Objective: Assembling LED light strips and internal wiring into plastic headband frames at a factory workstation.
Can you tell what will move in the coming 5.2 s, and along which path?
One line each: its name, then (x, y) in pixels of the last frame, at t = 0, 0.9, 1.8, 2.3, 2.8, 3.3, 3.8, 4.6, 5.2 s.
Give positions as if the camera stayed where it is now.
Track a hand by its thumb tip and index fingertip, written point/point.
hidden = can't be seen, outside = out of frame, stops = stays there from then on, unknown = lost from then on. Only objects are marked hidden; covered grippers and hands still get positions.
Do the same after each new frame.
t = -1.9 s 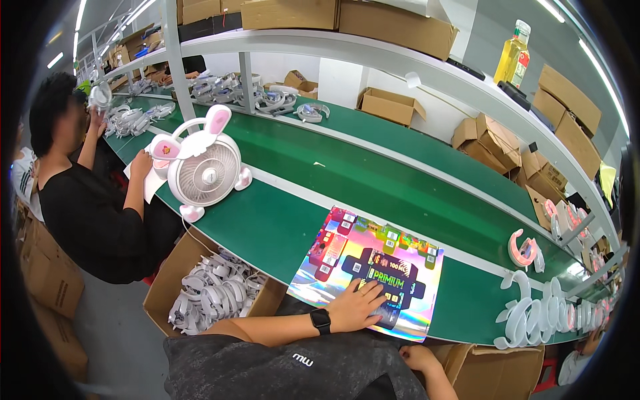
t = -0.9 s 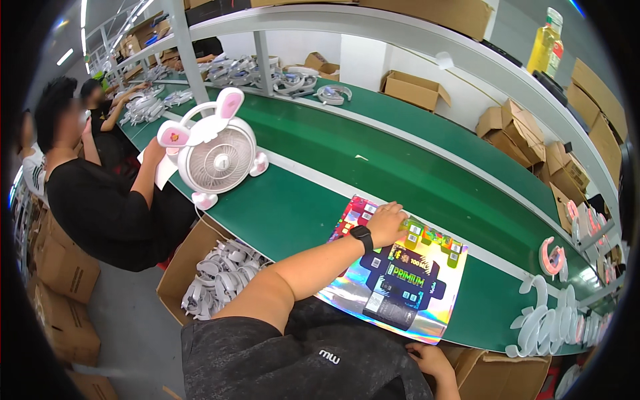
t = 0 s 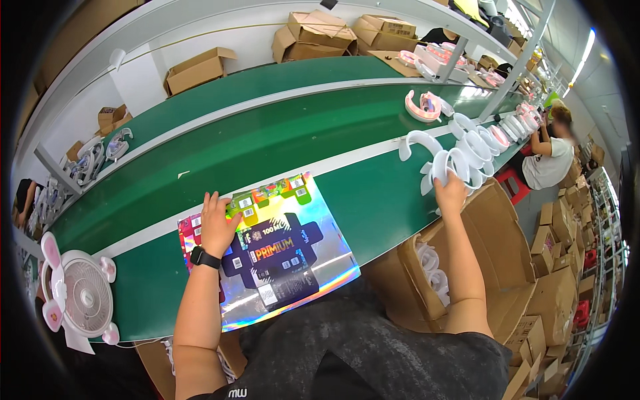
translucent white curved band: (441, 168) (242, 216) (265, 229) (270, 226) (294, 220) (273, 228) (275, 227) (276, 226) (272, 231)
left hand: (238, 216)/(227, 201) (223, 198)/(220, 189) (243, 209)/(240, 195) (240, 206)/(239, 194) (267, 197)/(264, 183) (250, 208)/(245, 193) (252, 208)/(246, 193) (255, 206)/(250, 191) (250, 211)/(245, 198)
right hand: (440, 179)/(445, 172) (296, 233)/(282, 229) (246, 371)/(247, 365) (255, 356)/(259, 347) (246, 348)/(252, 336) (246, 358)/(246, 344) (243, 358)/(242, 352) (244, 355)/(240, 351) (244, 359)/(232, 346)

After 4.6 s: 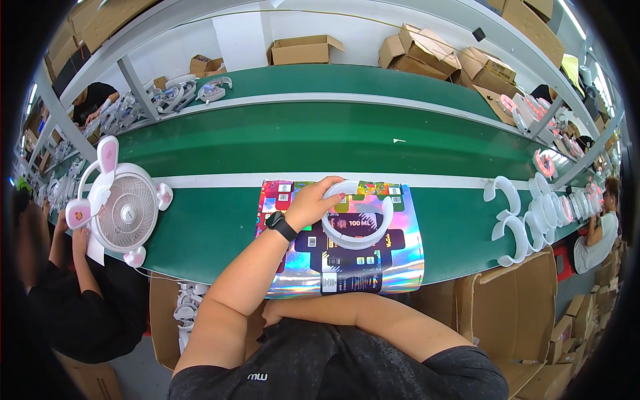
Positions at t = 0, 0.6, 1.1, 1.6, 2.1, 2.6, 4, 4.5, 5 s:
translucent white curved band: (356, 222) (350, 225) (353, 218) (351, 187) (358, 196) (361, 199) (346, 177) (344, 176) (344, 171)
left hand: (344, 196)/(342, 180) (336, 199)/(334, 185) (337, 194)/(334, 181) (319, 172)/(314, 166) (326, 174)/(320, 169) (323, 170)/(324, 162) (336, 202)/(322, 175) (339, 202)/(321, 176) (335, 196)/(319, 168)
right hand: (259, 330)/(256, 324) (258, 333)/(251, 317) (276, 346)/(269, 343) (386, 165)/(378, 158) (382, 170)/(365, 174) (388, 168)/(378, 175) (380, 194)/(373, 155) (374, 201)/(371, 156) (364, 208)/(373, 154)

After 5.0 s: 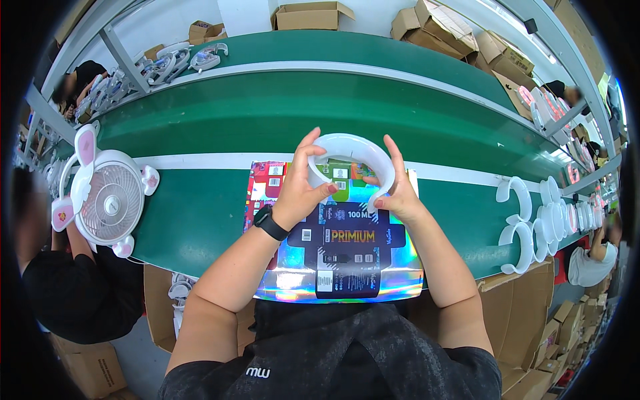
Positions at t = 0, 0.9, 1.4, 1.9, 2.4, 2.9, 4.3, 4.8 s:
translucent white curved band: (351, 156) (361, 178) (354, 189) (354, 189) (359, 188) (385, 164) (488, 203) (488, 203)
left hand: (338, 186)/(322, 149) (334, 161)/(334, 141) (344, 168)/(351, 159) (336, 160)/(347, 163) (342, 171)/(349, 167) (318, 158)/(320, 146) (319, 162)/(318, 150) (322, 173)/(319, 166)
right hand: (372, 203)/(386, 135) (392, 162)/(381, 152) (397, 161)/(378, 152) (394, 161)/(378, 153) (395, 157)/(379, 161) (406, 146)/(380, 157) (527, 223)/(543, 220) (464, 293)/(473, 294)

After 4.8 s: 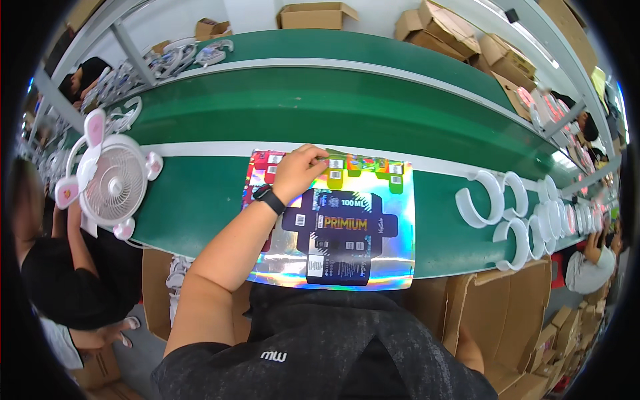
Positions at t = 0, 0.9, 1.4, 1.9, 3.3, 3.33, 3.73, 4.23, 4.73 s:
translucent white curved band: hidden hidden hidden hidden (496, 241) (497, 240) (495, 245) (505, 244) (525, 231)
translucent white curved band: hidden hidden hidden hidden (467, 261) (470, 261) (492, 230) stops
left hand: (325, 164)/(322, 158) (330, 171)/(327, 164) (330, 172)/(328, 164) (338, 170)/(334, 165) (333, 170)/(331, 164) (333, 170)/(331, 163) (334, 171)/(333, 164) (333, 171)/(333, 164) (338, 172)/(336, 166)
right hand: (465, 299)/(473, 301) (464, 298)/(470, 295) (458, 314)/(464, 311) (468, 338)/(472, 335) (481, 284)/(489, 278) (481, 280)/(490, 276) (478, 273)/(481, 267) (498, 264)/(492, 254) (511, 240)/(508, 231)

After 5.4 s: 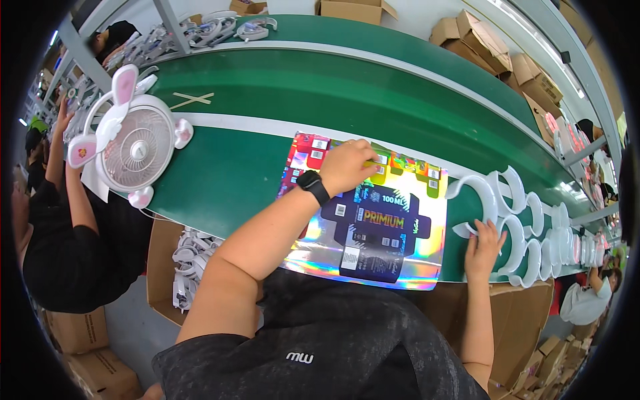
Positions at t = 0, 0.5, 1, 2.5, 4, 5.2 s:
pink lit LED headband with wiring: hidden hidden hidden (150, 78) (150, 78) (326, 33)
white headband frame with display panel: (145, 81) (145, 81) (145, 81) (145, 81) (271, 40) (329, 35)
left hand: (376, 168)/(374, 160) (376, 170)/(371, 162) (374, 189)/(373, 167) (219, 88)/(206, 90) (313, 71)/(309, 60) (323, 36)/(306, 33)
right hand: (474, 237)/(476, 225) (474, 232)/(484, 217) (393, 189)/(393, 176) (370, 153)/(369, 152) (372, 155)/(371, 155) (359, 131)/(391, 95)

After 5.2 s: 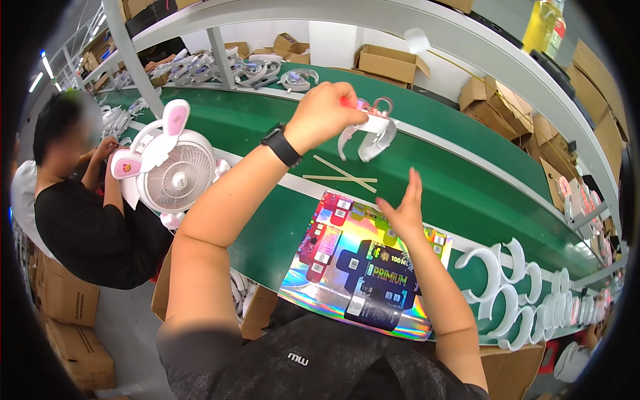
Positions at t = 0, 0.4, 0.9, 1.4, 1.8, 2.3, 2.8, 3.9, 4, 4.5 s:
pink lit LED headband with wiring: (364, 117) (416, 186) (349, 211) (339, 267) (338, 268) (335, 280) stops
white headband frame with display panel: (368, 143) (388, 206) (404, 271) (401, 259) (403, 253) stops
left hand: (361, 119)/(347, 113) (393, 215)/(373, 187) (335, 244)/(321, 233) (344, 304)/(343, 294) (358, 298)/(358, 291) (353, 292)/(346, 288) (352, 288)/(360, 277) (354, 289)/(358, 283) (355, 289)/(358, 284) (354, 279)/(356, 276)
right hand: (380, 201)/(413, 170) (388, 237)/(408, 200) (430, 269)/(433, 254) (416, 266)/(417, 257) (364, 297)/(373, 285) (361, 300)/(366, 291) (363, 295)/(366, 292) (362, 301)/(366, 292) (363, 301)/(367, 292) (460, 244)/(468, 243)

